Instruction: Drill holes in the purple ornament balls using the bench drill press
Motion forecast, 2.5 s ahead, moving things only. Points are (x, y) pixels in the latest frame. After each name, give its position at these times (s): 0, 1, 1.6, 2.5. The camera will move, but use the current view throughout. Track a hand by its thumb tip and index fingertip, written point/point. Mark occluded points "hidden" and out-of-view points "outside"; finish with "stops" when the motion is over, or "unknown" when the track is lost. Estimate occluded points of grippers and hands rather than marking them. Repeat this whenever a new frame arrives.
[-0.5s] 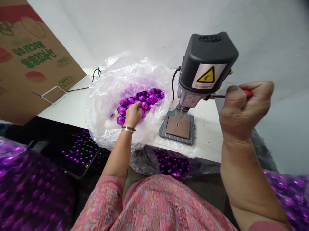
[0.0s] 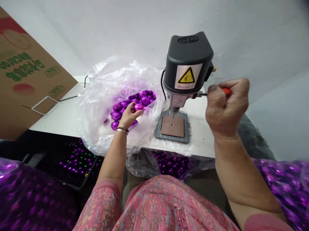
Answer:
shiny purple ornament ball: (139, 108) (167, 121) (172, 120) (173, 120)
drill press lever with red handle: (224, 93) (230, 55) stops
left hand: (141, 111)/(137, 103) (168, 124)/(165, 118) (173, 124)/(170, 116) (175, 125)/(172, 115)
right hand: (214, 85)/(217, 91) (218, 46)/(230, 58) stops

